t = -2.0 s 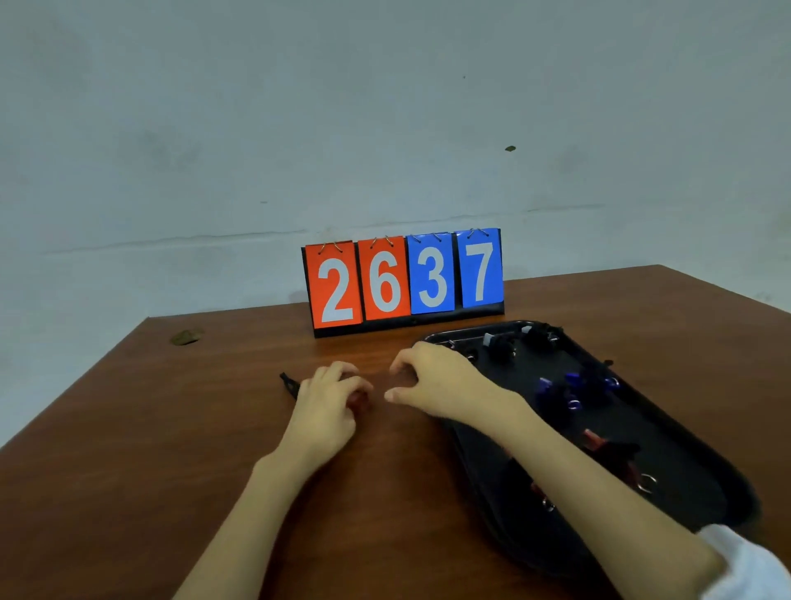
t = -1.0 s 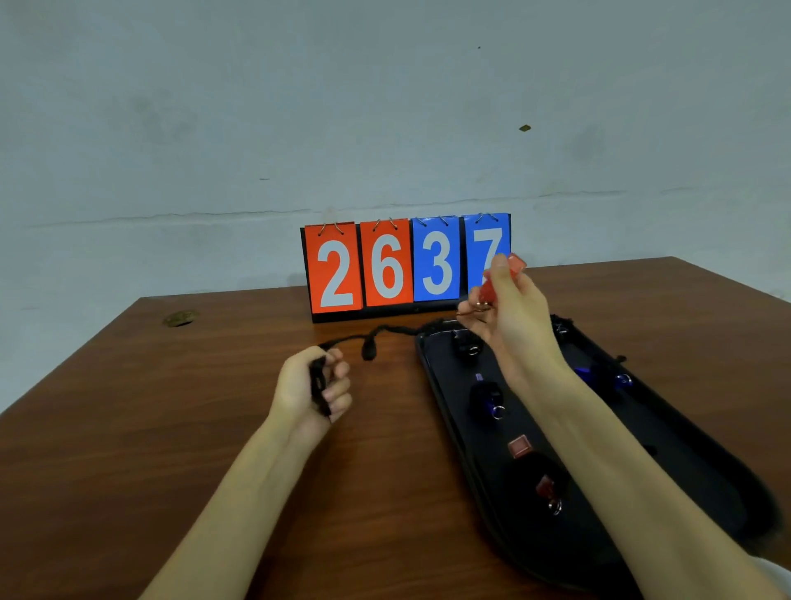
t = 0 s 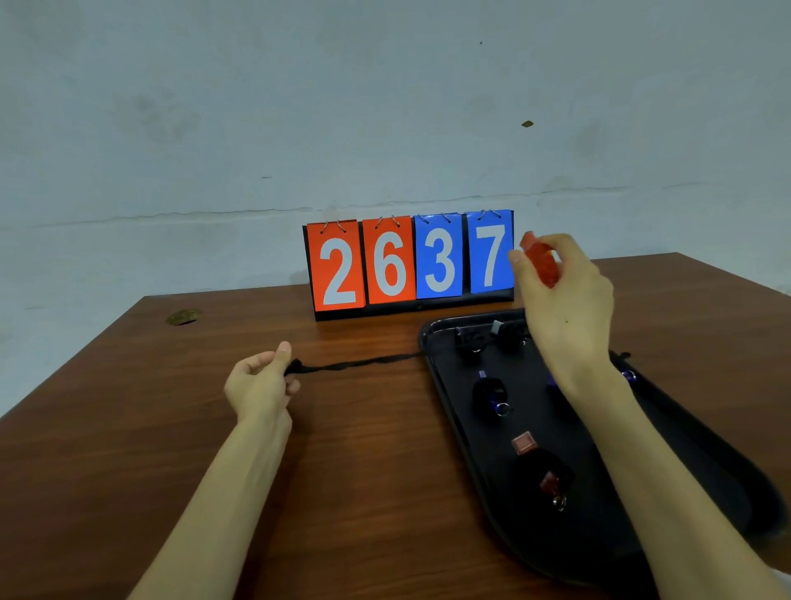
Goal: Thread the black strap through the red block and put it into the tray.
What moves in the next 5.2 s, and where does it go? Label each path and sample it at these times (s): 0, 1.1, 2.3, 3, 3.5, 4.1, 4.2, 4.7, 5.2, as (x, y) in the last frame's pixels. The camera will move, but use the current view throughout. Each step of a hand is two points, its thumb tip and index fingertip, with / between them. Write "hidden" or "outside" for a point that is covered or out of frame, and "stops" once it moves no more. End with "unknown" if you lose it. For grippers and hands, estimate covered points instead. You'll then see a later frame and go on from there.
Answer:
red whistle with black strap: (540, 261) (472, 276) (409, 378) (427, 309) (409, 381) (404, 344) (408, 324) (437, 330) (411, 395)
left hand: (288, 348)/(281, 352) (351, 352)/(359, 340) (406, 352)/(411, 348) (413, 350)/(427, 348) (409, 351)/(411, 351) (401, 335)/(410, 361) (407, 337)/(419, 365) (410, 346)/(411, 350) (401, 340)/(400, 349)
right hand: (518, 248)/(526, 244) (459, 276)/(454, 273) (426, 381)/(418, 372) (437, 320)/(442, 316) (425, 381)/(422, 374) (422, 354)/(414, 349) (426, 334)/(422, 331) (448, 336)/(452, 328) (427, 392)/(424, 387)

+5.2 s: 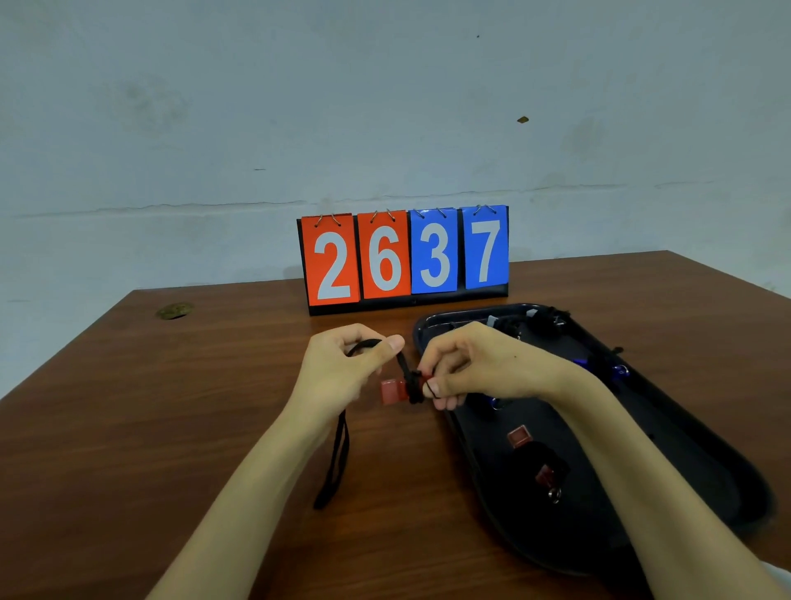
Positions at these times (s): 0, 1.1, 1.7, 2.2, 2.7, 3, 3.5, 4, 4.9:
red whistle with black strap: (408, 388) (423, 343) (390, 384) (407, 327) (416, 337) (409, 337) (400, 335) (398, 349) (403, 386)
left hand: (397, 334)/(396, 343) (429, 362)/(431, 369) (400, 341)/(398, 361) (404, 347)/(415, 362) (398, 349)/(404, 331) (394, 336)/(371, 303) (380, 326)/(383, 304) (387, 336)/(388, 322) (396, 371)/(393, 379)
right hand: (424, 386)/(421, 381) (431, 347)/(436, 340) (409, 383)/(404, 375) (422, 334)/(419, 329) (429, 340)/(431, 335) (420, 343)/(425, 335) (409, 340)/(417, 329) (399, 350)/(402, 336) (400, 377)/(408, 375)

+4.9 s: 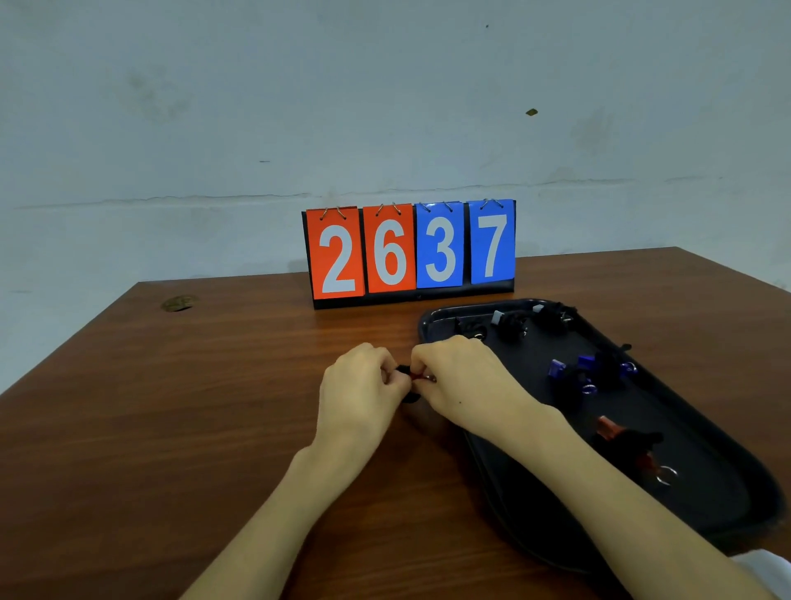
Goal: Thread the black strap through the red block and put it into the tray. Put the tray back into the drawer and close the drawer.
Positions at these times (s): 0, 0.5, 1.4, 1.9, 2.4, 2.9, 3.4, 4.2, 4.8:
red whistle with black strap: (408, 381) (415, 366) (413, 368) (413, 379) (402, 374) (541, 355) (723, 433) (716, 448) (716, 448)
left hand: (401, 365)/(398, 373) (402, 359)/(416, 359) (399, 353)/(397, 347) (400, 362)/(412, 354) (379, 342)/(387, 341) (499, 352)/(504, 350) (715, 497)/(652, 414) (607, 388)/(573, 347) (577, 334)/(537, 310)
right hand: (405, 372)/(413, 369) (415, 366)/(419, 356) (410, 366)/(412, 357) (410, 371)/(413, 364) (403, 371)/(406, 362) (507, 359)/(503, 313) (674, 426)/(677, 386) (599, 364)/(573, 335) (592, 335)/(596, 319)

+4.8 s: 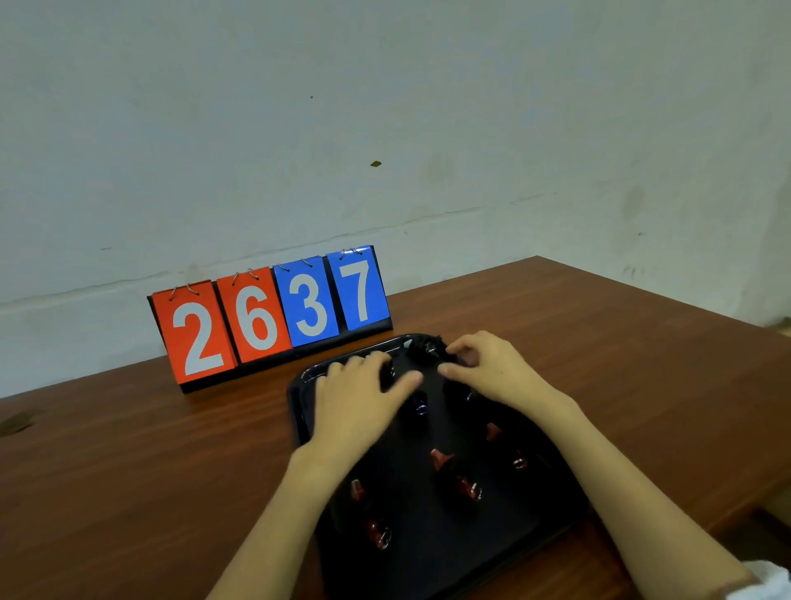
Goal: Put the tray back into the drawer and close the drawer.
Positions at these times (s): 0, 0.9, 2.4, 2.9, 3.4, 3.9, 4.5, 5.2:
black plastic tray: (428, 460) (437, 476) outside outside outside outside outside outside
left hand: (416, 370)/(388, 352) (325, 461)/(326, 432) outside outside/(679, 546) outside/(746, 587) outside outside outside
right hand: (440, 364)/(447, 347) (523, 402)/(516, 399) outside outside outside outside outside outside

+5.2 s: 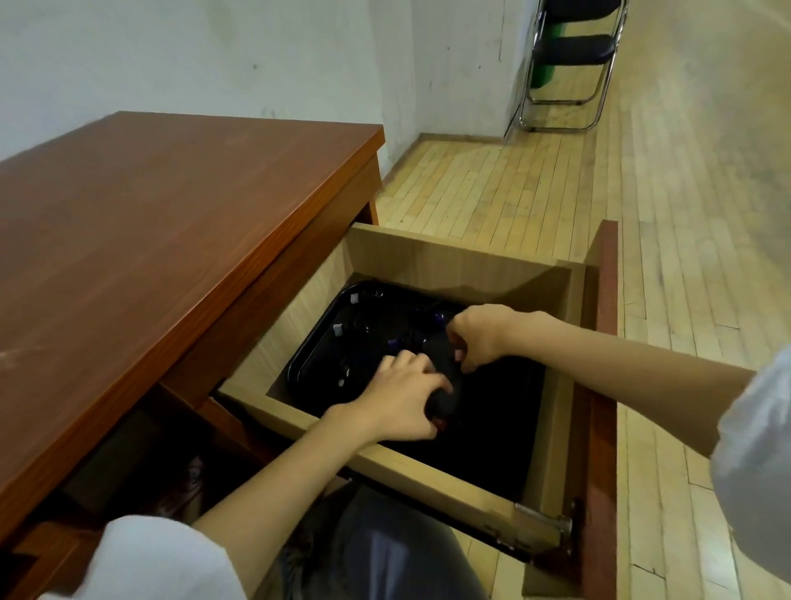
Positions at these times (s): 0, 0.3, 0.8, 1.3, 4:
left hand: (437, 424)/(452, 385) (457, 424)/(466, 397) (455, 424)/(458, 398) (502, 361)/(525, 347) (389, 137)/(400, 141)
right hand: (460, 367)/(459, 347) (464, 356)/(461, 341) (448, 372)/(455, 360) (530, 253)/(523, 270) (381, 165)/(377, 167)

